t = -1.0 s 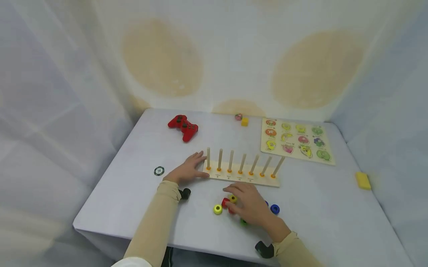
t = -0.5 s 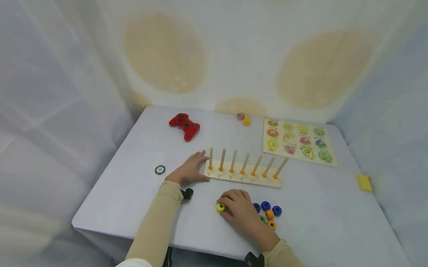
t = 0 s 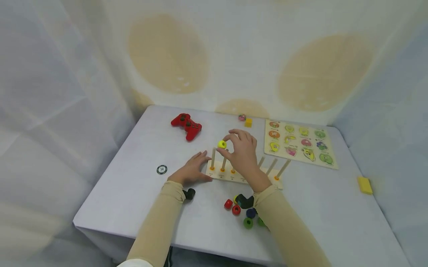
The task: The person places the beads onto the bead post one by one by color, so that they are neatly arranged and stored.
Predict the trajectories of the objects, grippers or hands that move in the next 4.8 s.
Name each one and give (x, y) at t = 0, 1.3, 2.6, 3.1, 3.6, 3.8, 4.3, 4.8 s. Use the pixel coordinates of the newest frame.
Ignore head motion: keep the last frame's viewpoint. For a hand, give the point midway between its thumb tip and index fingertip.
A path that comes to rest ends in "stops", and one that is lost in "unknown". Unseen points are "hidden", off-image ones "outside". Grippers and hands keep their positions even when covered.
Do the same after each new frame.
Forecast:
yellow bead: (222, 145) (212, 168) stops
yellow bead: (237, 200) (236, 199) (231, 164) (214, 148) (212, 163) stops
red bead: (228, 204) (228, 204) (228, 204) (228, 204) (228, 204) (228, 204) (229, 203) (232, 189)
right hand: (222, 148) (238, 192) (232, 167) (217, 150) (235, 145) (245, 158) (230, 203) (232, 188)

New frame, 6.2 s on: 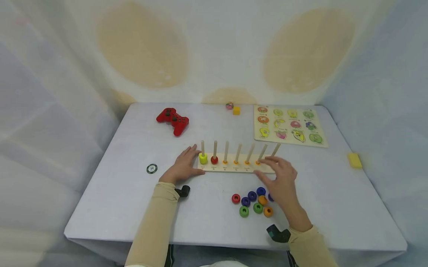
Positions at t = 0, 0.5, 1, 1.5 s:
red bead: (236, 199) (237, 197) (221, 141) (215, 144)

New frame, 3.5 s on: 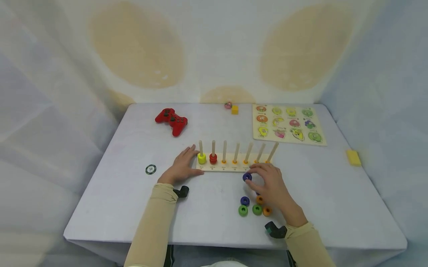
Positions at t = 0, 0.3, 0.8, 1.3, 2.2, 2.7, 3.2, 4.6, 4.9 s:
purple bead: (247, 177) (228, 140) (224, 161) stops
purple bead: (245, 201) (245, 201) (245, 201) (245, 201) (241, 189) (227, 139) (223, 156) stops
blue bead: (259, 191) (259, 191) (259, 191) (259, 191) (259, 191) (259, 191) (259, 191) (258, 184) (245, 146)
right hand: (247, 177) (230, 143) (239, 134) (247, 179) (242, 189) (229, 141) (241, 136) (257, 183) (246, 148)

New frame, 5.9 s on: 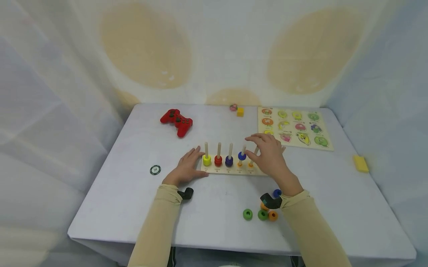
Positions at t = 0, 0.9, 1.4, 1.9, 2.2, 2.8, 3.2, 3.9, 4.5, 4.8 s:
blue bead: (278, 194) (278, 194) (256, 149) (244, 148) (241, 159) stops
green bead: (247, 214) (247, 214) (247, 214) (247, 214) (247, 214) (247, 214) (254, 180) (251, 163) stops
right hand: (247, 146) (277, 192) (256, 152) (246, 143) (252, 149) (247, 213) (253, 182) (261, 148) (256, 211) (258, 209)

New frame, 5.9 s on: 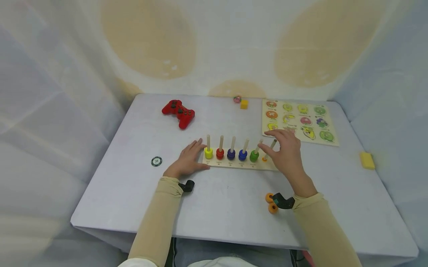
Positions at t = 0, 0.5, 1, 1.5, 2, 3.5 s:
orange bead: (269, 197) (269, 197) (274, 193) (278, 140) (266, 158) (266, 158)
orange bead: (273, 208) (273, 208) (273, 208) (273, 208) (273, 208) (279, 139)
right hand: (263, 140) (274, 178) (273, 190) (276, 140) (285, 150) (275, 139)

